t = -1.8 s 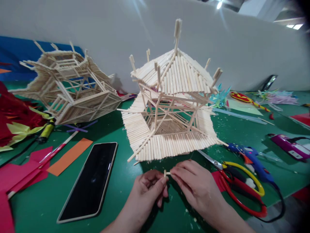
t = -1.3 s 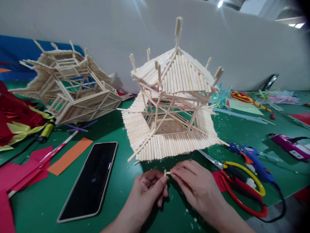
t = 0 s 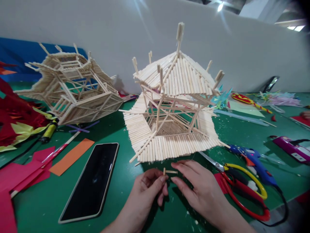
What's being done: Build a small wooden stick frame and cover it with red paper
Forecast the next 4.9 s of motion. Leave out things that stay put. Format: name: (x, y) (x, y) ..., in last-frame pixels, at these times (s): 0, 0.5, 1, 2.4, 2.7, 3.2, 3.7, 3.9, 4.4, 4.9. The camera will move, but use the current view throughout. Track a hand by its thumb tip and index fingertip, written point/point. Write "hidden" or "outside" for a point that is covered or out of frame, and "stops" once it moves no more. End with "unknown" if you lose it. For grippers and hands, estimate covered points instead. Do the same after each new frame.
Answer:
T-shaped wooden stick piece: (168, 172) (167, 174) (167, 174) (167, 175) (167, 174) (168, 172) (144, 178) (138, 181) (140, 178) (145, 176)
left hand: (167, 174)/(169, 182) (169, 175)/(169, 189) (169, 175)/(169, 189) (169, 176)/(169, 190) (170, 176)/(170, 189) (168, 174)/(169, 183) (145, 184)/(146, 187) (140, 190)/(141, 190) (141, 184)/(142, 189) (146, 181)/(147, 185)
right hand: (177, 178)/(171, 167) (176, 177)/(169, 175) (176, 177)/(169, 175) (175, 177)/(168, 175) (175, 178)/(168, 176) (178, 177)/(173, 165) (182, 173)/(175, 169) (164, 178)/(160, 175) (161, 175)/(159, 176) (164, 174)/(162, 177)

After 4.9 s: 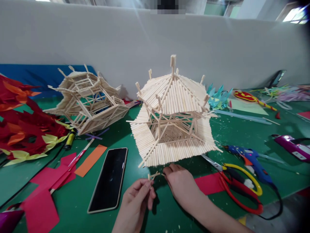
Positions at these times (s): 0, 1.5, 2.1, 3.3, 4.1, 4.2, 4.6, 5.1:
T-shaped wooden stick piece: (152, 177) (158, 174) (163, 171) (168, 181) (168, 183) stops
short wooden stick: (163, 174) (180, 174) (185, 173) (184, 170) (180, 170) stops
left hand: (153, 181)/(154, 184) (157, 179)/(159, 183) (163, 176)/(165, 177) (168, 185)/(170, 190) (168, 186)/(170, 191) stops
right hand: (168, 174)/(166, 177) (181, 176)/(179, 175) (184, 170)/(183, 169) (184, 174)/(181, 168) (184, 174)/(178, 170) (184, 178)/(176, 169) (176, 184)/(170, 185) (176, 184)/(172, 186)

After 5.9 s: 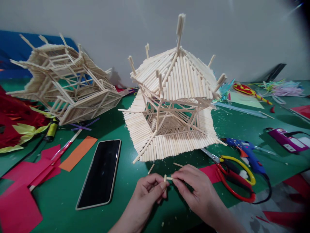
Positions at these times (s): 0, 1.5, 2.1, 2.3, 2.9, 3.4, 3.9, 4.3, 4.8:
T-shaped wooden stick piece: (167, 179) (164, 180) (163, 181) (164, 180) (164, 177) (162, 176) (162, 176) (164, 175) (166, 179)
left hand: (167, 183)/(167, 191) (166, 181)/(171, 192) (165, 180)/(171, 186) (165, 182)/(168, 184) (165, 180)/(167, 182) (164, 180)/(164, 181) (165, 178)/(165, 183) (165, 178)/(165, 184) (167, 182)/(168, 189)
right hand: (176, 181)/(171, 182) (170, 179)/(163, 178) (173, 186)/(170, 163) (167, 198)/(164, 170) (165, 193)/(162, 172) (173, 180)/(168, 168) (179, 171)/(177, 164) (169, 184)/(167, 173) (169, 183)/(167, 181)

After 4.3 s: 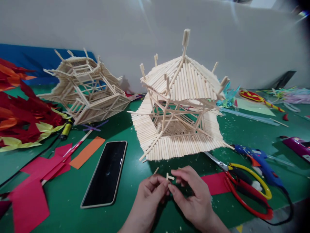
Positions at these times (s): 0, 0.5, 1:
left hand: (169, 180)/(170, 187) (172, 185)/(173, 192) (172, 185)/(174, 192)
right hand: (173, 187)/(172, 175) (174, 186)/(172, 183) (174, 185)/(172, 183)

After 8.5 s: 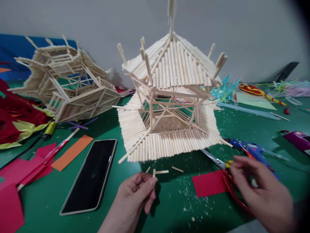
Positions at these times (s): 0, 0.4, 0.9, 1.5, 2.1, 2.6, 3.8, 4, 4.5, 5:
T-shaped wooden stick piece: (157, 173) (158, 164) (160, 178) (160, 178) (163, 178) (163, 179) (143, 174) (137, 174) (143, 175) (153, 174)
left hand: (157, 176)/(155, 187) (157, 169)/(158, 175) (158, 182)/(158, 183) (161, 179)/(163, 187) (161, 180)/(161, 186) (161, 183)/(162, 188) (142, 179)/(142, 188) (136, 181)/(138, 187) (142, 181)/(142, 192) (151, 176)/(151, 190)
right hand: (232, 168)/(234, 159) (183, 169)/(177, 164) (182, 164)/(178, 161) (172, 186)/(166, 175) (169, 183)/(165, 175) (168, 184)/(165, 180) (182, 171)/(176, 164) (181, 171)/(176, 168) (183, 173)/(179, 175) (180, 179)/(174, 176)

